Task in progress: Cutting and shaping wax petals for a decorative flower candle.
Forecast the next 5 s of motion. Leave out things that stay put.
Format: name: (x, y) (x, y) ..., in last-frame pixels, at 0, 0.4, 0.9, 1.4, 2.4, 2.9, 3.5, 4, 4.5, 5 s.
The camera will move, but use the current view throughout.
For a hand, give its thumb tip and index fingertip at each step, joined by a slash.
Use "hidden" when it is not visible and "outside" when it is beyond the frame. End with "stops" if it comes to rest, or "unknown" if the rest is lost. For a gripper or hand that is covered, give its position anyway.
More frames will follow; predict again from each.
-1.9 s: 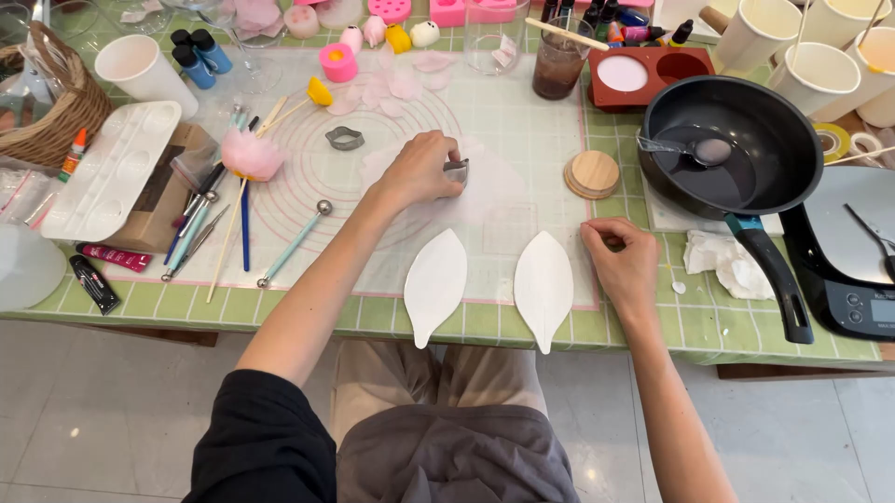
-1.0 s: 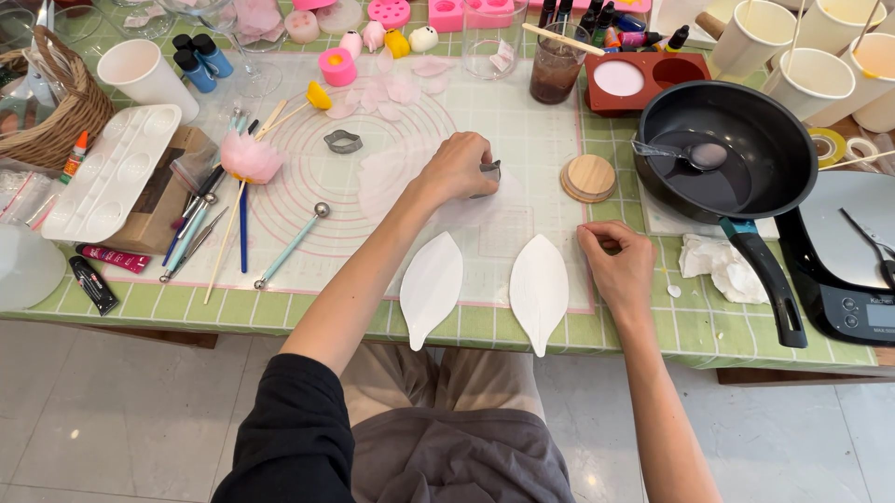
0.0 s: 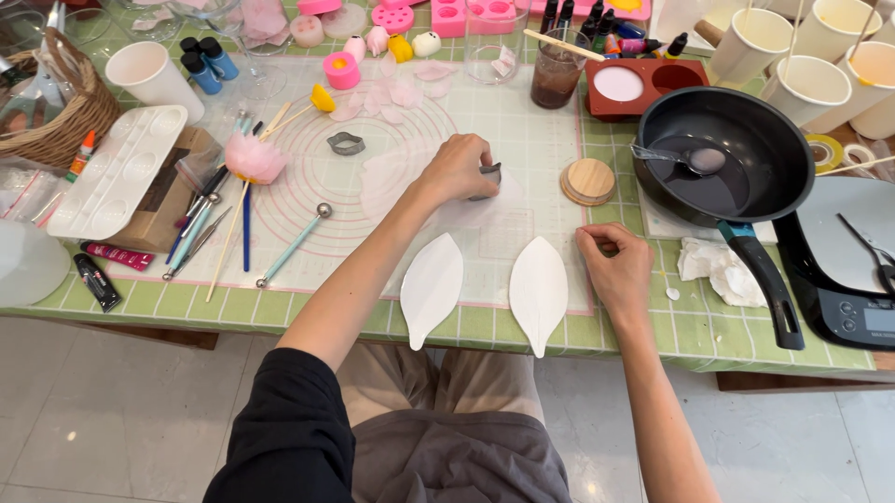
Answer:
large metal petal cutter: (489, 175) (467, 114) (327, 177) (323, 177) (315, 177) stops
small metal petal cutter: (345, 142) (345, 142) (345, 142) (353, 146) (517, 189) stops
left hand: (491, 193)/(482, 170) (464, 129)/(462, 94) (334, 186)/(325, 164) (343, 148)/(358, 133) (521, 198)/(511, 184) (518, 199)/(509, 184) (516, 199)/(509, 185) (510, 198)/(509, 181) stops
right hand: (582, 234)/(584, 230) (582, 232)/(584, 228) (583, 233)/(585, 229) (582, 234)/(584, 230) (584, 230)/(585, 228) (585, 231)/(586, 229) (584, 231)/(585, 229) (583, 231)/(585, 228) (585, 231)/(587, 228) (538, 221)/(543, 204)

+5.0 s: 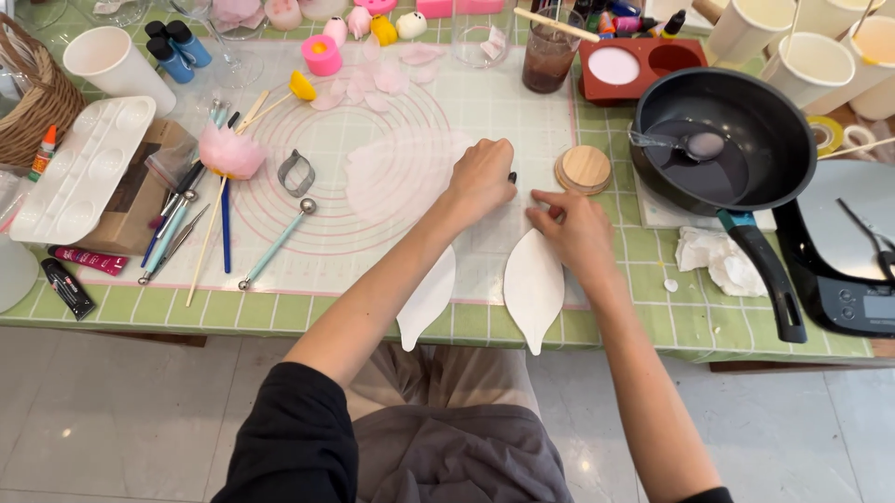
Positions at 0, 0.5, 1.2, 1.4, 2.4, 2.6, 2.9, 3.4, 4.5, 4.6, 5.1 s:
small metal petal cutter: (510, 177) (512, 149) (469, 185) (473, 192) (472, 199) (466, 204) (465, 200) (411, 194) (430, 203) (432, 203) (424, 201)
left hand: (502, 185)/(497, 171) (511, 162)/(497, 149) (466, 197)/(471, 182) (471, 204)/(475, 188) (467, 207)/(468, 194) (468, 209)/(469, 190) (465, 204)/(466, 188) (409, 204)/(412, 185) (420, 208)/(424, 195) stops

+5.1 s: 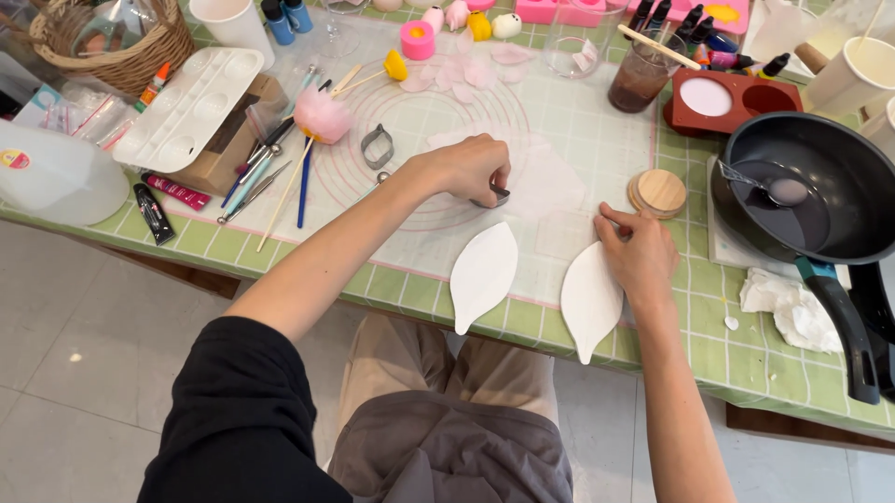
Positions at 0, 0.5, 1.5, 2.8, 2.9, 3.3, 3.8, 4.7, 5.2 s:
small metal petal cutter: (495, 194) (447, 172) (451, 191) (431, 124) (442, 134) (528, 167) (564, 196) (389, 219) (383, 229)
pale pink wax petal: hidden hidden hidden (442, 130) (455, 138) (545, 176) (575, 205) (552, 241) (566, 259)
left hand: (487, 204)/(492, 189) (440, 180)/(451, 162) (439, 194)/(451, 186) (422, 114)/(433, 105) (428, 125)/(434, 115) (519, 165)/(531, 171) (562, 194)/(563, 197) (406, 234)/(380, 209) (564, 253)/(560, 251)
right hand: (598, 222)/(605, 211) (598, 223)/(605, 212) (599, 222)/(605, 211) (602, 221)/(605, 209) (607, 216)/(611, 200) (537, 221)/(582, 162) (562, 230)/(589, 195) (574, 249)/(555, 249) (606, 260)/(570, 264)

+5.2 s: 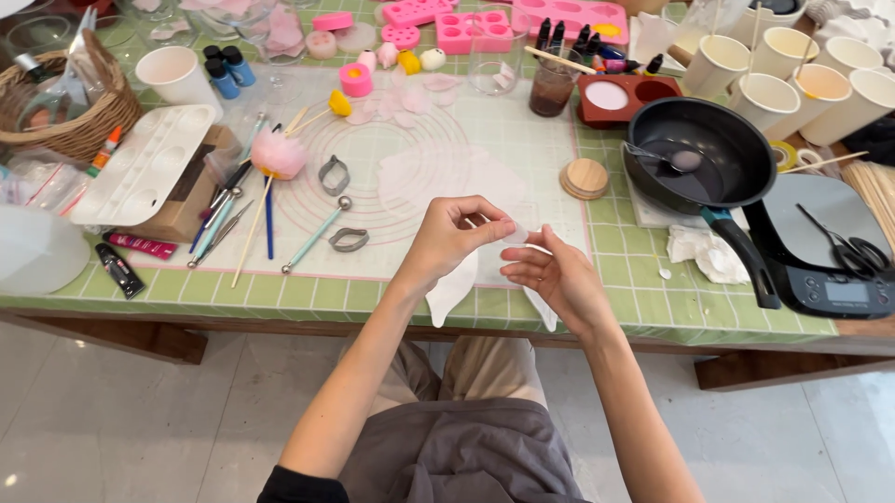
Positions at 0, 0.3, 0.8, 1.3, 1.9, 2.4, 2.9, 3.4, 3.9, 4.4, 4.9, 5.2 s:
white silicone leaf veiner half: (453, 285) (453, 285) (453, 285) (453, 285) (453, 285) (453, 285) (453, 285) (453, 285) (453, 285) (451, 273) (519, 262) (550, 264)
pale pink wax petal: (515, 235) (544, 225) (622, 241) (616, 243) (612, 250) (549, 290) (546, 294) (543, 294) (547, 296) (550, 294) (550, 294) hidden
left hand: (511, 227)/(508, 228) (529, 216)/(535, 210) (607, 237)/(599, 231) (593, 238)/(599, 227) (603, 239)/(605, 231) (549, 284)/(543, 282) (543, 292)/(537, 283) (541, 292)/(535, 282) (546, 291)/(539, 286) (432, 258)/(420, 243) (505, 259)/(494, 237) (543, 265)/(524, 241)
right hand: (548, 231)/(520, 241) (596, 250)/(587, 235) (600, 259)/(604, 251) (648, 260)/(632, 245) (679, 266)/(660, 255) (663, 269)/(696, 250) (717, 266)/(718, 256) (712, 266)/(714, 265) (763, 288)/(760, 282) (601, 319)/(606, 299) (583, 305)/(587, 277) (575, 276)/(578, 258)

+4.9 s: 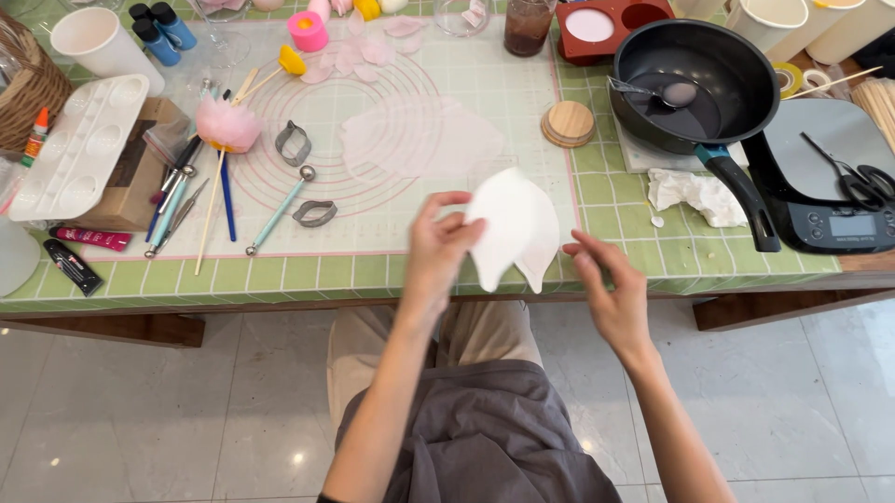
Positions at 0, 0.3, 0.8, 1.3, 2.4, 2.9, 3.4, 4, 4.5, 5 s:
white silicone leaf veiner half: (499, 225) (535, 223) (532, 228) (530, 228) (533, 220) stops
white silicone leaf veiner half: (538, 238) (538, 238) hidden hidden hidden hidden (542, 264) (536, 261) (534, 259) (531, 255)
left hand: (484, 223)/(471, 199) (527, 225)/(505, 201) (526, 232)/(506, 207) (526, 236)/(502, 214) (520, 274)/(536, 264) (543, 274)/(541, 265) (526, 267)/(535, 252) (526, 268)/(528, 254) (519, 264)/(519, 253) (518, 259)/(521, 240)
right hand: (571, 265)/(574, 234) (562, 234)/(565, 214) (555, 234)/(559, 218) (558, 238)/(563, 219) (548, 281)/(547, 261) (552, 277)/(548, 262) (547, 270)/(547, 254) (549, 266)/(547, 252) (547, 271)/(546, 235) (552, 259)/(546, 243)

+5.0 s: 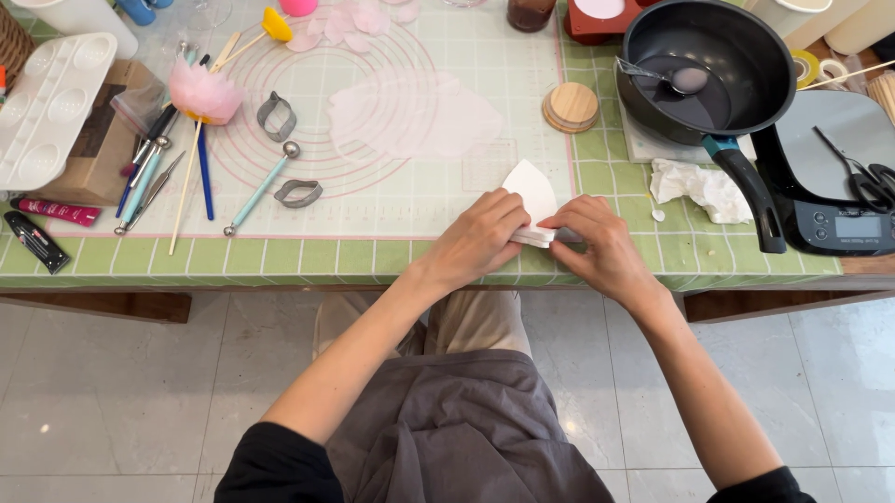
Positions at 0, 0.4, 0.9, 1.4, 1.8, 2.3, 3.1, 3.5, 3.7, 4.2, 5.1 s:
left hand: (517, 244)/(521, 225) (519, 246)/(524, 227) (520, 247)/(525, 225) (515, 238)/(522, 217) (522, 243)/(522, 222) (521, 241)/(524, 219) (529, 281)/(536, 238) (527, 215)/(524, 218) (522, 201)/(520, 208) (536, 249)/(532, 239) (534, 249)/(523, 249)
right hand: (552, 246)/(547, 228) (552, 246)/(542, 223) (550, 242)/(545, 221) (556, 237)/(543, 219) (542, 241)/(536, 215) (541, 238)/(533, 214) (548, 269)/(536, 261) (547, 269)/(535, 260) (543, 269)/(535, 263) (542, 264)/(529, 250) (538, 265)/(531, 251)

